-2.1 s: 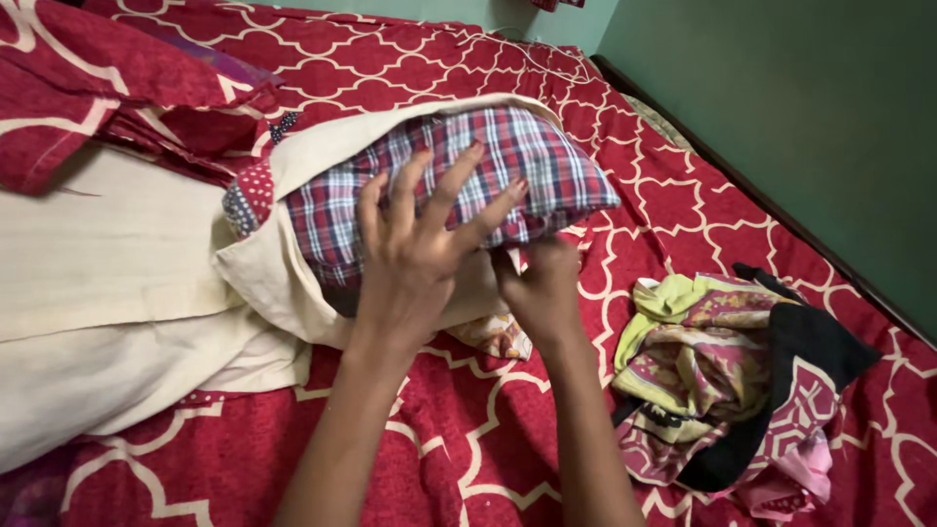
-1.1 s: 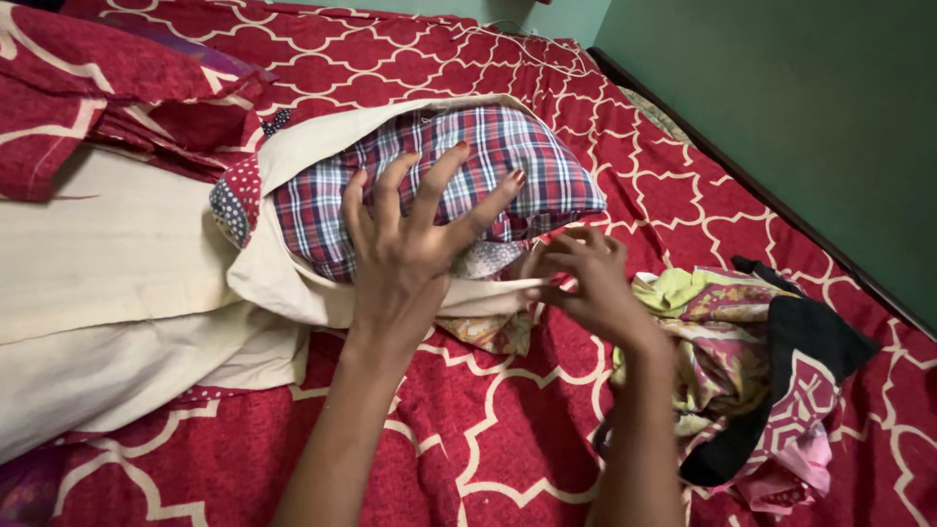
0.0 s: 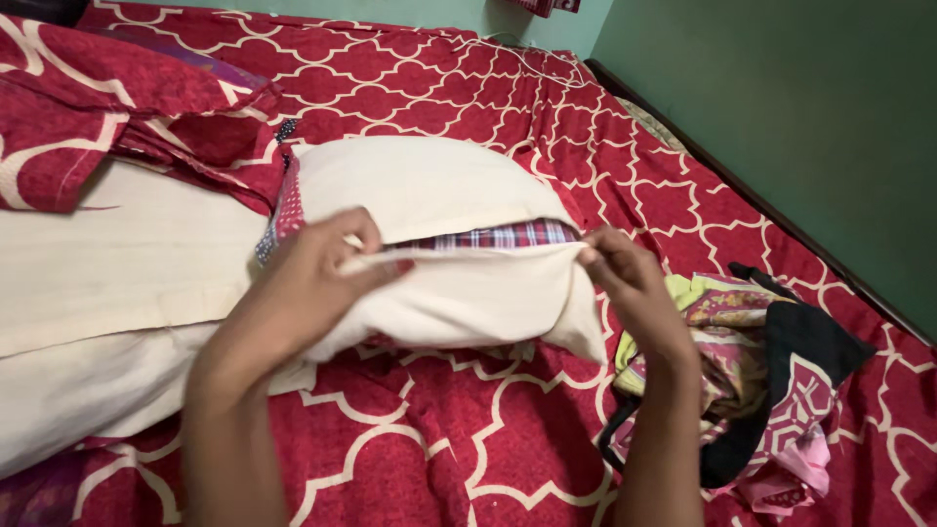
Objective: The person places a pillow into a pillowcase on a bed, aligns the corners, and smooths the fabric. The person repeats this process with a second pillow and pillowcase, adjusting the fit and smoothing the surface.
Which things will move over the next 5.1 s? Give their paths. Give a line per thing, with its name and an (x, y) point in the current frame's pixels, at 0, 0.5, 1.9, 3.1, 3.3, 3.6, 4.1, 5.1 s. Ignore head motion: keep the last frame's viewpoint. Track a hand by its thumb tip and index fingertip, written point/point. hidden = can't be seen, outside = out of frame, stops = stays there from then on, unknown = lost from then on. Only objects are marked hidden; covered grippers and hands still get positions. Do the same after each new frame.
plaid pillow: (476, 237) (525, 239) (409, 271) (443, 265) (490, 292) (512, 301) (389, 346) (492, 351)
cream pillowcase with mandala print: (432, 220) (420, 221) (415, 231) (459, 220) (451, 242) (450, 243) (398, 248) (395, 269)
left hand: (416, 270)/(380, 277) (528, 302)/(498, 253) (533, 294)/(526, 294) (311, 239)/(312, 237) (322, 309)/(329, 312) (296, 245)/(287, 274) (260, 253)/(295, 251) (453, 313)/(485, 294)
right hand: (579, 252)/(575, 264) (563, 264)/(559, 273) (554, 298)/(553, 313) (476, 283)/(467, 268) (379, 331)/(397, 285) (414, 297)/(422, 315) (389, 309)/(368, 317) (342, 401)/(335, 391)

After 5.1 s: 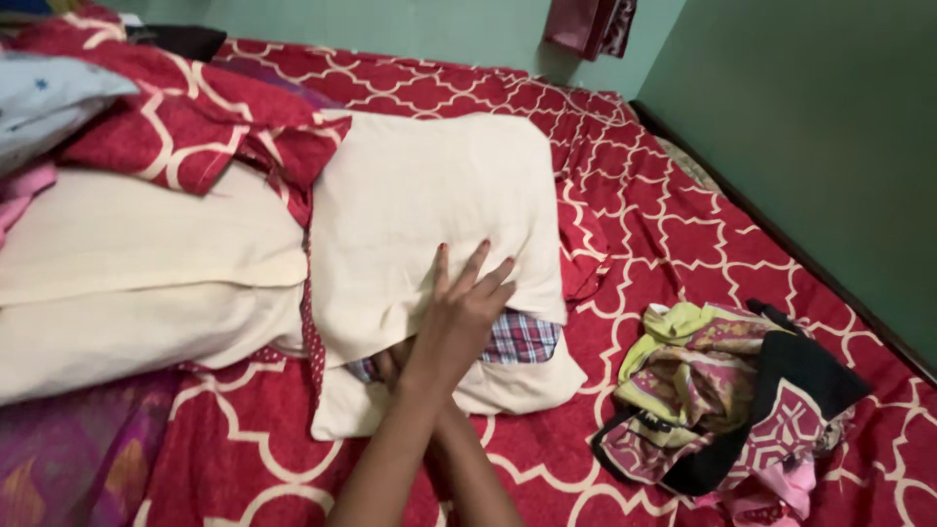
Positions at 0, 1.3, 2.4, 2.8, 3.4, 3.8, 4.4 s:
plaid pillow: (512, 337) (464, 290) (444, 308) (472, 276) (473, 259) (467, 268) (552, 287)
cream pillowcase with mandala print: (436, 256) (446, 233) (441, 251) (444, 224) (431, 230) stops
left hand: (481, 298)/(511, 284) (477, 301)/(465, 253) (331, 304)/(358, 256) (454, 279)/(457, 240) (432, 259)/(447, 248) (435, 258)/(451, 253) (437, 264)/(456, 262)
right hand: (379, 363)/(374, 356) (488, 286)/(493, 266) (509, 347)/(498, 333) (519, 302)/(504, 276) (493, 289)/(499, 269) (483, 281)/(489, 272) (483, 281)/(488, 272)

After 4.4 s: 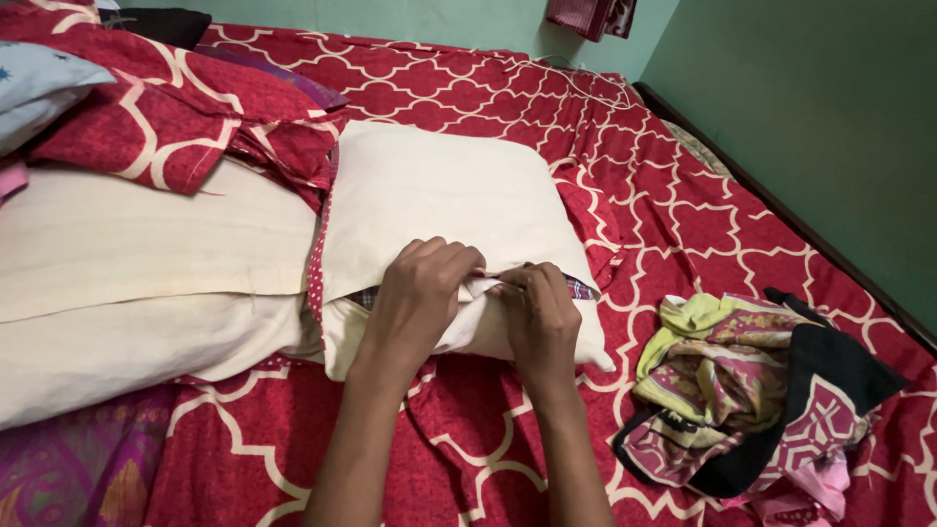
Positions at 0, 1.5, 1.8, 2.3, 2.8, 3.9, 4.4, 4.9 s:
plaid pillow: (578, 290) (586, 297) (539, 283) (458, 258) (471, 327) hidden hidden hidden
cream pillowcase with mandala print: (447, 234) (450, 234) (453, 234) (436, 237) (426, 278) (396, 251) (393, 296) (459, 250)
left hand: (455, 268)/(475, 265) (449, 274)/(468, 272) (442, 271)/(460, 269) (334, 225)/(347, 211) (367, 310)/(297, 293) (237, 199)/(229, 208) (241, 236)/(239, 245) (303, 212)/(307, 192)
right hand: (504, 285)/(510, 276) (519, 292)/(524, 293) (551, 310)/(553, 303) (532, 297)/(533, 280) (513, 321)/(523, 328) (606, 314)/(616, 329) (554, 273)/(535, 269) (600, 286)/(600, 268)

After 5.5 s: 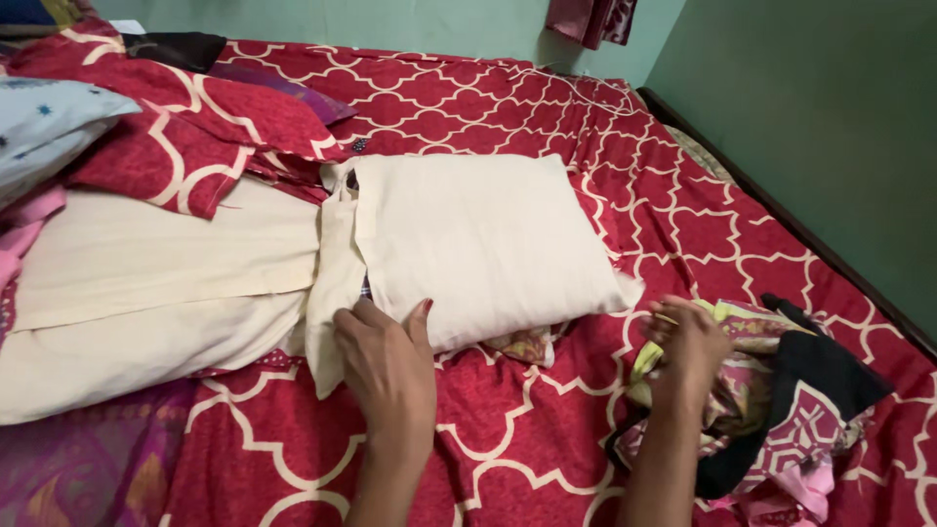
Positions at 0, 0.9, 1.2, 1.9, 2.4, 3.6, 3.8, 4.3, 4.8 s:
plaid pillow: (366, 290) (397, 173) (407, 138) (387, 271) (422, 295) (407, 239) (405, 232) (400, 212) (382, 286)
cream pillowcase with mandala print: (468, 252) (454, 245) (486, 236) (482, 237) (478, 248) (500, 271) (494, 281) (454, 247) (413, 235)
left hand: (423, 308)/(372, 318) (341, 306)/(346, 313) (405, 307)/(391, 312) (322, 253)/(322, 265) (371, 259)/(350, 252) (432, 290)/(405, 289) (420, 301)/(408, 313) (422, 304)/(427, 300) (511, 307)/(496, 307)
right hand: (673, 310)/(669, 299) (409, 298)/(445, 251) (559, 272)/(589, 256) (636, 277)/(619, 305) (475, 295)/(511, 274) (465, 358)/(471, 328) (431, 387)/(433, 358) (487, 315)/(495, 282) (507, 304)/(478, 312)

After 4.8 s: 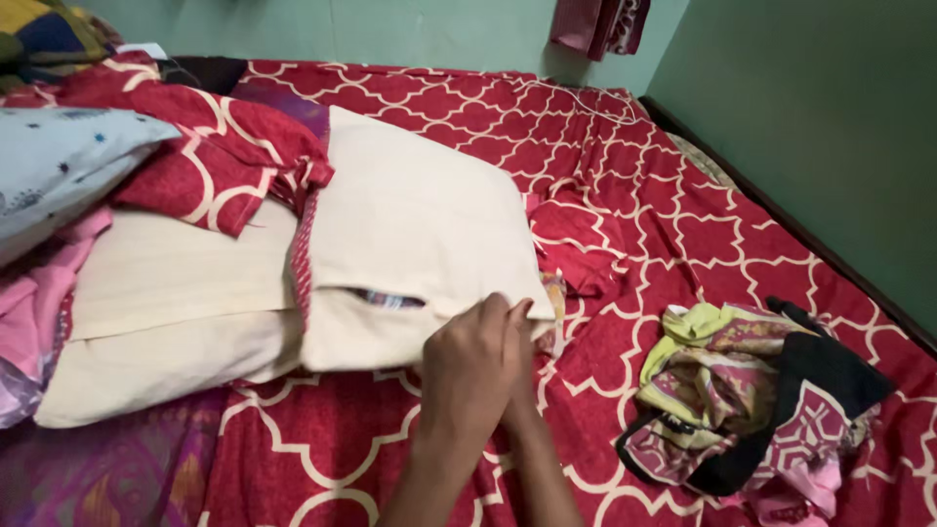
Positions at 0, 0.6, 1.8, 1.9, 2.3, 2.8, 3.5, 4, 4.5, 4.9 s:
plaid pillow: (388, 299) (357, 300) (350, 356) (349, 356) (366, 367) (407, 366) (403, 366) (401, 366) (355, 364) hidden
cream pillowcase with mandala print: (417, 249) (414, 257) (418, 263) (417, 262) (443, 272) (461, 269) (455, 277) (451, 272) (453, 280) (458, 276)
left hand: (512, 317)/(497, 317) (467, 308)/(483, 286) (497, 312)/(515, 293) (492, 309)/(508, 292) (510, 298)/(522, 286) (535, 364)/(553, 344) (457, 302)/(435, 249) (410, 279)/(346, 271) (367, 327)/(337, 319) (398, 388)/(417, 378)
right hand: (508, 313)/(480, 322) (487, 334)/(545, 266) (541, 327)/(541, 285) (566, 366)/(560, 364) (477, 326)/(491, 300) (471, 282)/(481, 264) (542, 377)/(544, 369) (543, 335)/(548, 323) (610, 357)/(605, 355) (484, 361)/(475, 337)

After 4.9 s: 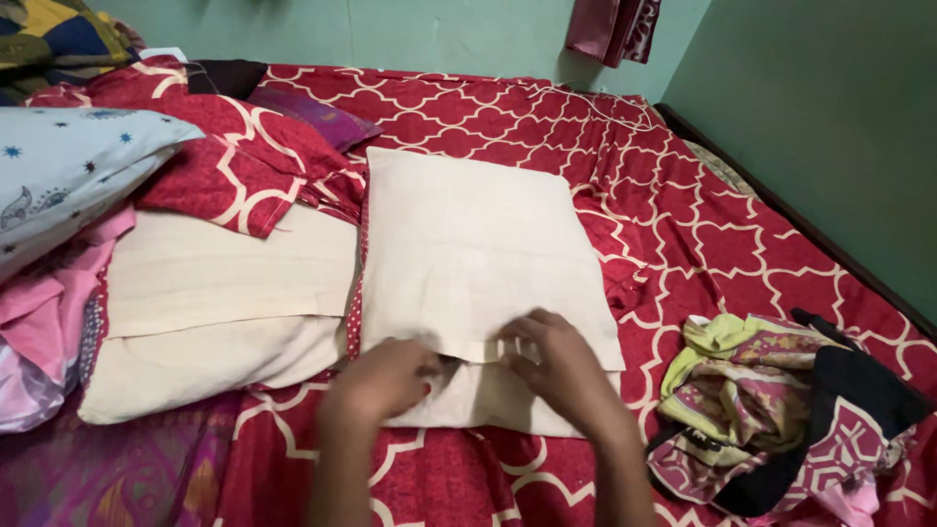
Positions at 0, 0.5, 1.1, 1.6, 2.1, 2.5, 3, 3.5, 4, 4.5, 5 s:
plaid pillow: hidden hidden hidden hidden (413, 334) (461, 310) hidden hidden hidden hidden hidden
cream pillowcase with mandala print: (480, 281) (481, 272) (474, 272) (486, 270) (498, 270) (507, 260) (553, 170) (499, 242) (527, 274) (510, 289) (504, 303)
green and maroon floral cloth: hidden hidden hidden hidden hidden hidden (851, 355) (807, 423) stops
left hand: (421, 394)/(440, 383) (454, 380)/(405, 394) (402, 300)/(374, 304) (402, 287)/(389, 309) (348, 325)/(387, 240) (429, 282)/(453, 263) (428, 276)/(445, 256) (441, 291)/(465, 305) (425, 311)/(411, 298) (548, 279)/(535, 244) (531, 269)/(529, 221)
right hand: (508, 367)/(498, 342) (486, 344)/(471, 281) (566, 338)/(589, 278) (634, 355)/(647, 309) (664, 329)/(669, 281) (616, 324)/(622, 292) (641, 336)/(676, 241) (651, 280)/(657, 279) (657, 321)/(657, 304) (552, 274)/(564, 241) (614, 259)/(625, 218)

